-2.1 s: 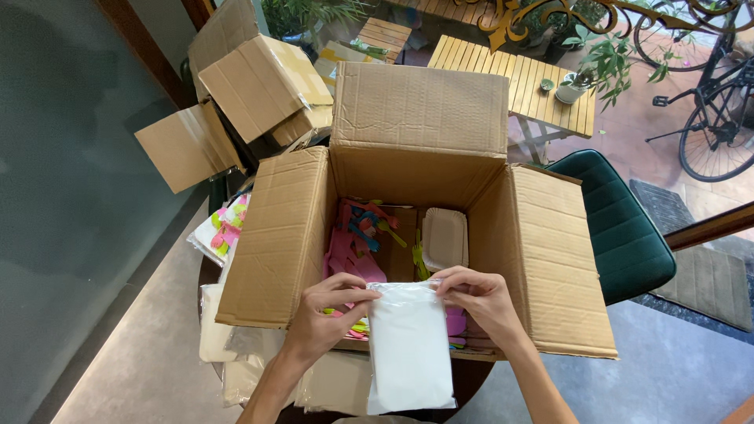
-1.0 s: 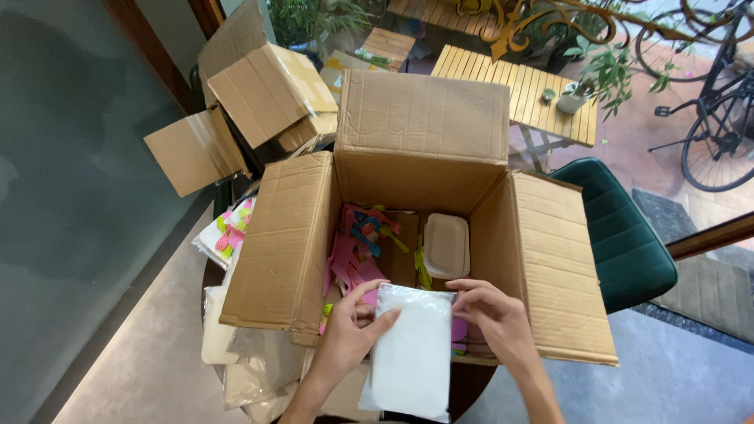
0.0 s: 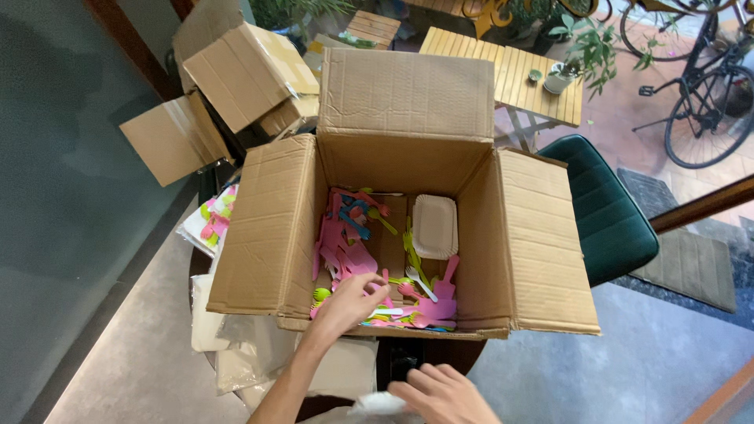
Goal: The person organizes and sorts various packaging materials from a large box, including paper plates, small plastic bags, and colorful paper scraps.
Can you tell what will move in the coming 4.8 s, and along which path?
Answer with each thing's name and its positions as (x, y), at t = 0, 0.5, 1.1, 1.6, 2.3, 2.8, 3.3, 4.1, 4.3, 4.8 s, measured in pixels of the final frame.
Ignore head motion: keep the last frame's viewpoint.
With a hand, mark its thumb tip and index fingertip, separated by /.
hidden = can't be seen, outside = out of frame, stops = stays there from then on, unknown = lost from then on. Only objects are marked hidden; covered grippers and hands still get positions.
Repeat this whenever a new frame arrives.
clear plastic bag of white plates: (379, 405) (367, 381) (388, 359) stops
stack of white paper plates: (435, 226) (435, 226) (435, 226) (435, 226) (440, 224) (439, 225) (440, 226) (435, 223) (422, 232) (377, 243)
left hand: (390, 287)/(388, 288) (385, 286)/(384, 287) (382, 270)/(385, 267) (427, 233)/(420, 238) (442, 232)/(428, 228) (446, 237)/(432, 235) (444, 229)/(434, 237) (435, 222)/(409, 217) (421, 231)/(399, 222) (387, 234)/(393, 223)
right hand: (396, 402)/(394, 388) (380, 378)/(356, 341) (421, 334)/(422, 332) (443, 245)/(443, 228) (462, 268)/(460, 248) (453, 276)/(453, 259) (450, 278)/(449, 263) (461, 262)/(460, 250) (455, 237)/(450, 232) (392, 232)/(383, 227)

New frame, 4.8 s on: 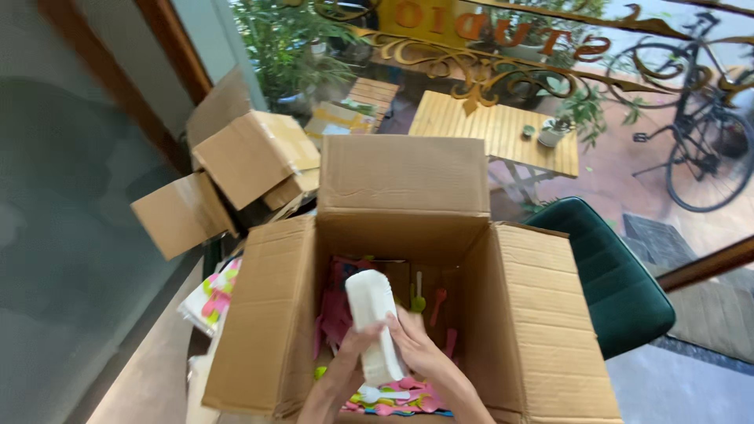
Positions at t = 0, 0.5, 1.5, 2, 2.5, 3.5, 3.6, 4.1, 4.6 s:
stack of white paper plates: (376, 325) (379, 341) (393, 347) (393, 344) (394, 342) (351, 332) (345, 329) (356, 327) (362, 320)
second stack of white paper plates: hidden hidden hidden hidden hidden (390, 335) (393, 330) (439, 294) (433, 304)
left hand: (384, 323)/(391, 306) (398, 341)/(378, 291) (406, 353)/(390, 298) (403, 349)/(384, 296) (400, 343)/(379, 294) (363, 324)/(367, 315) (354, 324)/(367, 322) (344, 303)/(379, 317) (365, 302)/(347, 275)
right hand: (390, 315)/(383, 307) (397, 320)/(400, 291) (389, 328)/(393, 298) (394, 323)/(390, 306) (396, 318)/(394, 311) (388, 322)/(398, 310) (392, 316)/(403, 304) (438, 293)/(435, 289) (375, 304)/(364, 299)

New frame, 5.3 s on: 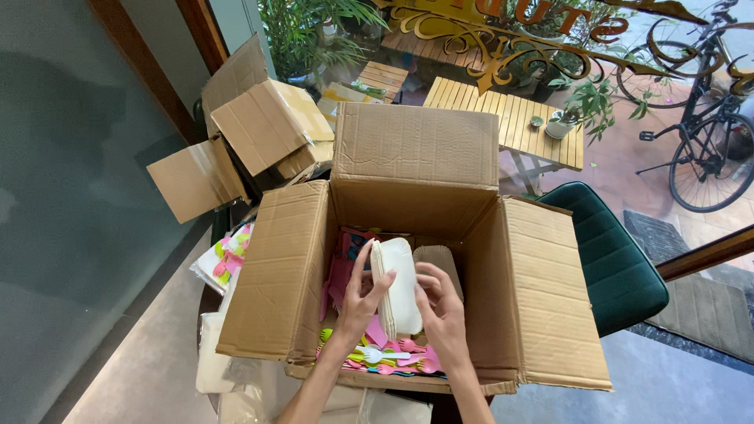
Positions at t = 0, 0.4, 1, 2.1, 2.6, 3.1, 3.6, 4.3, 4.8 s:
right hand: (413, 289)/(412, 270) (393, 300)/(392, 276) (406, 294)/(399, 272) (392, 300)/(400, 269) (405, 294)/(399, 273) (391, 301)/(398, 271) (409, 295)/(402, 274) (396, 298)/(397, 274) (396, 297)/(398, 268)

